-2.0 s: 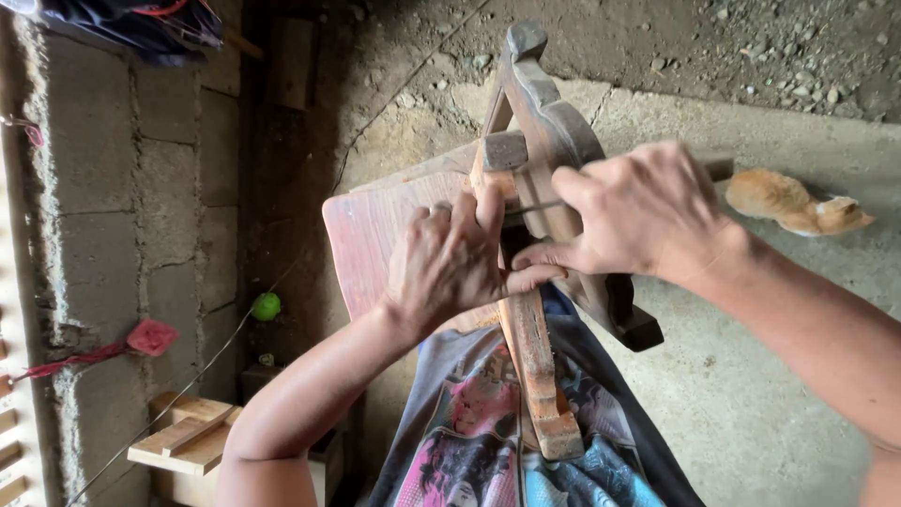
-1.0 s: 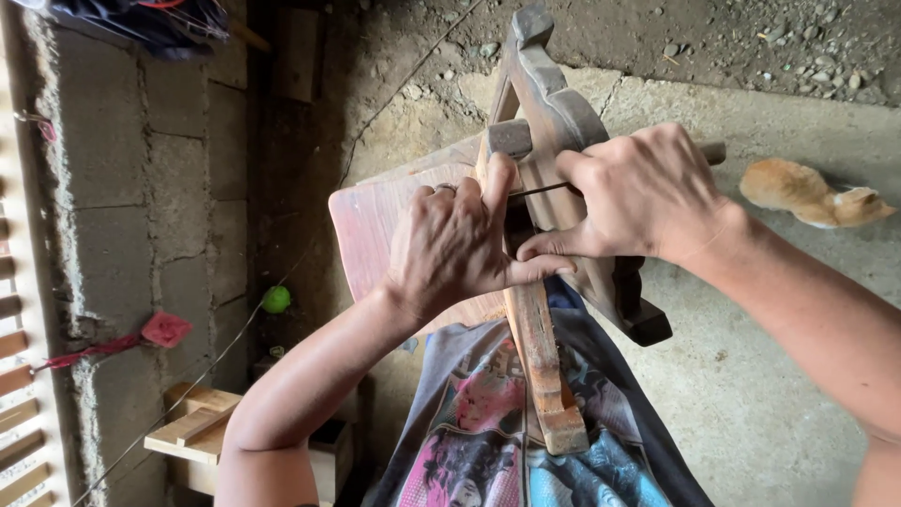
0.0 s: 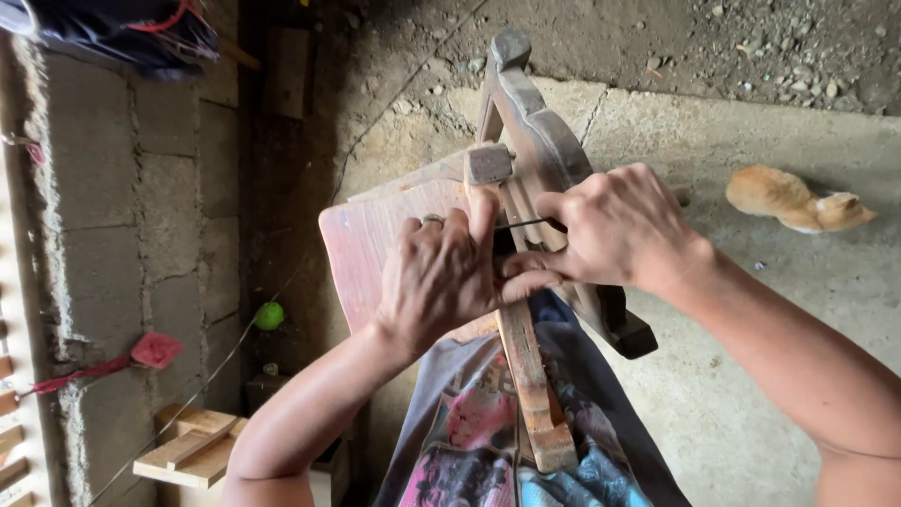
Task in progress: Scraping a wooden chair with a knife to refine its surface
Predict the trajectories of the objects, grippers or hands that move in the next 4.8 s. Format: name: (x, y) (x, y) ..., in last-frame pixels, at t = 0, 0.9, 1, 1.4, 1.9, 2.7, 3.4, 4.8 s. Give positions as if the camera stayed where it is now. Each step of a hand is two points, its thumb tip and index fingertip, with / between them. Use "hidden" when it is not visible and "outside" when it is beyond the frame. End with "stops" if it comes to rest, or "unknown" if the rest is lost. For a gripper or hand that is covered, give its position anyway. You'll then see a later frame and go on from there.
knife with wooden handle: (570, 215) (547, 209) (542, 212) (533, 215) (531, 215) (531, 214) (533, 213) (539, 208)
left hand: (558, 287)/(480, 202) (442, 226)/(453, 203) (447, 229)/(456, 209) (487, 295)/(440, 224) (493, 294)/(443, 218) (492, 295)/(446, 211) (493, 292)/(456, 209) (500, 285)/(447, 216)
right hand: (518, 290)/(584, 246) (501, 269)/(563, 221) (499, 310)/(564, 221) (506, 324)/(563, 221) (504, 323)/(559, 218) (507, 321)/(556, 215) (507, 314)/(548, 216) (504, 302)/(482, 200)

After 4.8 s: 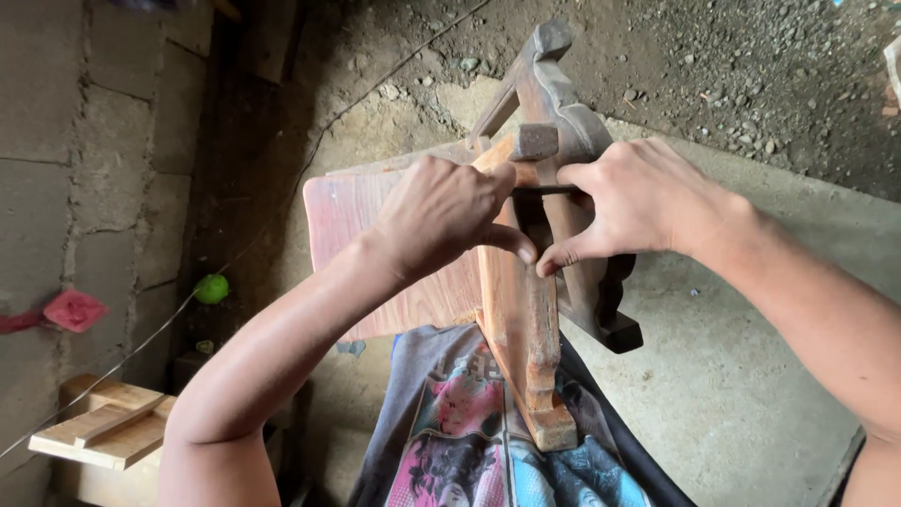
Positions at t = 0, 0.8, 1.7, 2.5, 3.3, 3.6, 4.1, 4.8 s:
knife with wooden handle: (584, 189) (588, 190) (575, 179) (545, 186) (550, 198) (557, 199) (558, 195) (559, 187)
left hand: (533, 260)/(487, 186) (531, 258)/(488, 204) (465, 182)/(493, 153) (499, 219)/(493, 188) (522, 276)/(498, 195) (528, 269)/(496, 200) (524, 237)/(493, 202) (529, 256)/(498, 180)
right hand: (542, 276)/(521, 176) (549, 281)/(595, 209) (559, 221)/(569, 162) (656, 130)/(585, 191) (679, 152)/(608, 205) (688, 155)/(614, 204) (694, 153)/(617, 197) (702, 138)/(625, 194)

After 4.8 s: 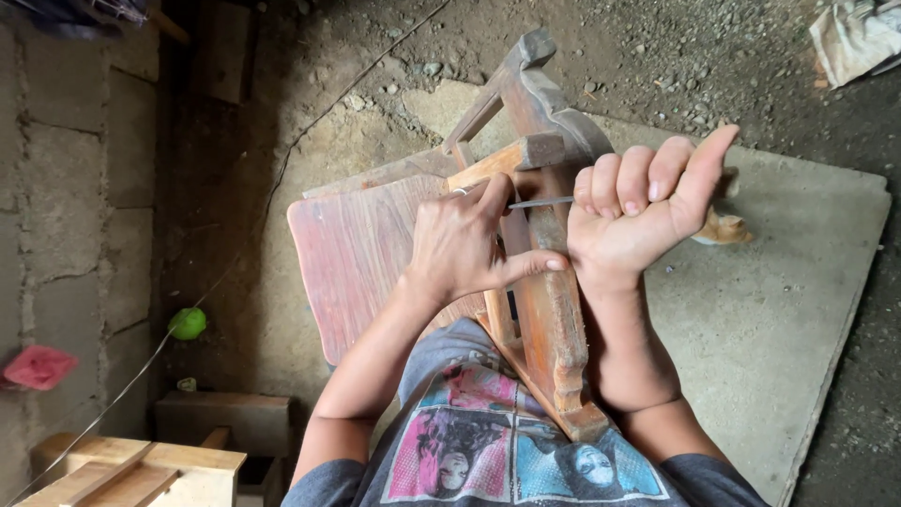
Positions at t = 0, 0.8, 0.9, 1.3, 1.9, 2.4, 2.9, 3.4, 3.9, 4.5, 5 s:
knife with wooden handle: (584, 197) (586, 204) (585, 205) (589, 201) (589, 207) (586, 221) (593, 204) (601, 203) (605, 206) (600, 199) (597, 197)
left hand: (559, 268)/(515, 194) (561, 268)/(525, 193) (562, 268)/(519, 196) (567, 269)/(530, 190) (564, 262)/(523, 191) (564, 279)/(511, 212) (577, 277)/(539, 188) (584, 275)/(518, 208) (592, 275)/(529, 207) (597, 277)/(525, 220) (598, 270)/(526, 219)
right hand: (728, 143)/(654, 200) (732, 155)/(659, 206) (732, 158)/(657, 206) (746, 163)/(662, 206) (741, 173)/(659, 212) (741, 181)/(657, 221) (748, 169)/(665, 208) (759, 177)/(667, 209) (757, 182)/(671, 216) (739, 137)/(669, 194) (722, 127)/(666, 190)

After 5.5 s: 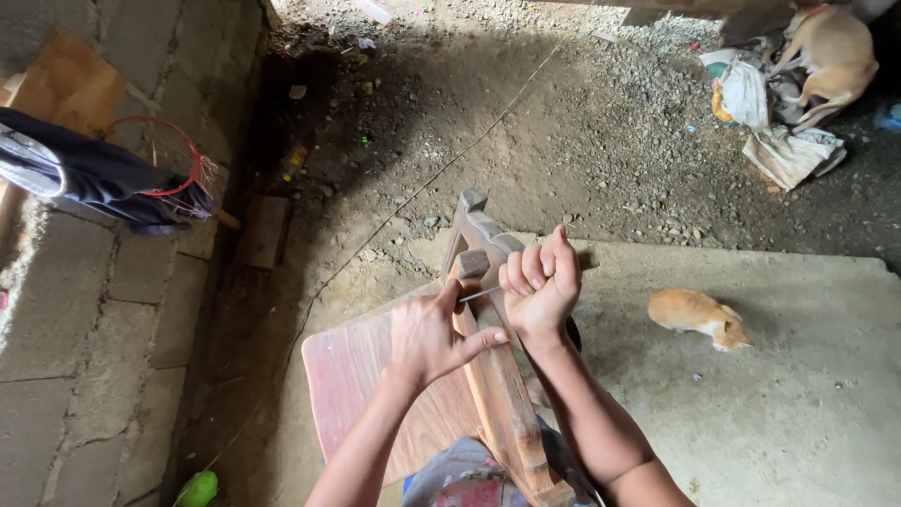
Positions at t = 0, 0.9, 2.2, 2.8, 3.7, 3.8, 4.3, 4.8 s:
knife with wooden handle: (507, 284) (504, 289) (502, 279) (508, 273) (513, 292) (524, 306) (524, 292) (515, 269)
left hand: (516, 336)/(467, 307) (475, 308)/(462, 312) (467, 313)/(463, 312) (456, 303)/(448, 312) (463, 319)/(454, 324) (467, 326)/(459, 333) (467, 320)/(457, 322) (454, 307)/(448, 305)
right hand: (564, 226)/(551, 272) (547, 231)/(541, 277) (481, 367)/(486, 299) (480, 368)/(486, 308) (482, 380)/(489, 316) (479, 379)/(487, 317) (479, 371)/(486, 307) (481, 366)/(487, 306)

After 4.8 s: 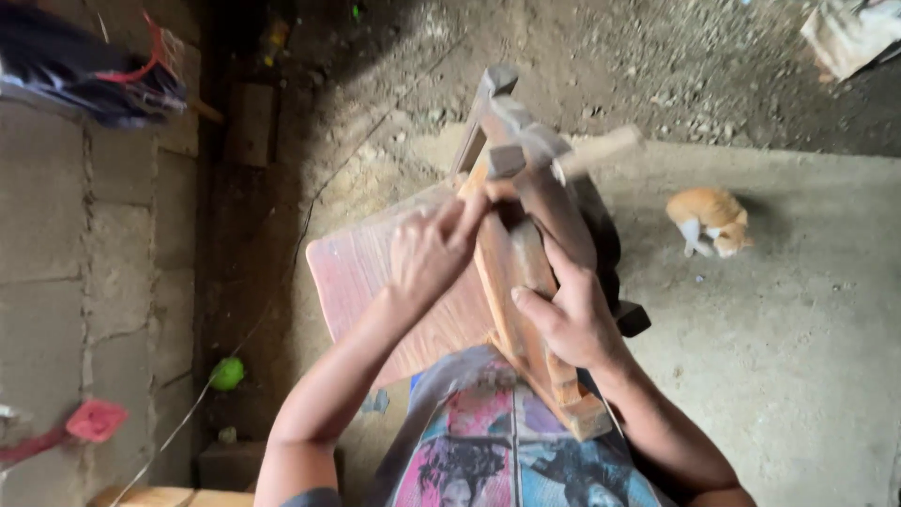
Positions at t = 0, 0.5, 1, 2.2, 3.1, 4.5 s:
knife with wooden handle: (552, 170) (550, 197) (518, 154) (546, 225) (523, 157) (535, 163)
left hand: (476, 215)/(469, 213) (482, 225)/(472, 229) (480, 205)/(469, 215) (496, 215)/(486, 213) (471, 196)/(455, 216) (480, 200)/(462, 211)
right hand: (511, 286)/(519, 215) (509, 286)/(518, 218) (509, 285)/(516, 228) (517, 286)/(526, 233) (519, 290)/(527, 243) (516, 290)/(528, 241)

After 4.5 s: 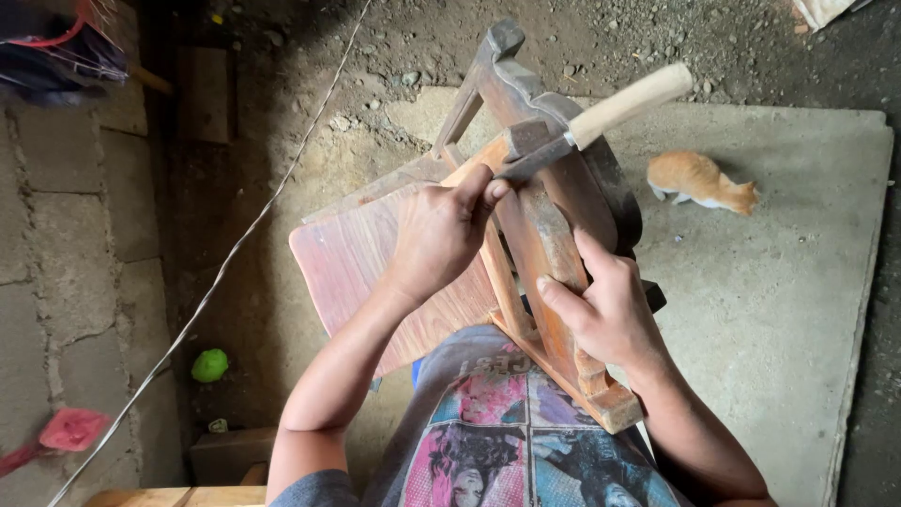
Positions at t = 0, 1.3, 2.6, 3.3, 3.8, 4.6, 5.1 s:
knife with wooden handle: (566, 142) (606, 178) (611, 161) (624, 153) (611, 176) (603, 176) (620, 183)
left hand: (503, 187)/(482, 199) (540, 204)/(515, 228) (523, 197)/(514, 196) (546, 202)/(525, 206) (543, 208)/(518, 216) (535, 204)/(512, 205) (554, 211)/(522, 218)
right hand: (544, 284)/(554, 229) (566, 301)/(572, 248) (559, 312)/(568, 262) (571, 302)/(576, 223) (567, 304)/(570, 239) (564, 309)/(568, 249) (566, 306)/(570, 238)

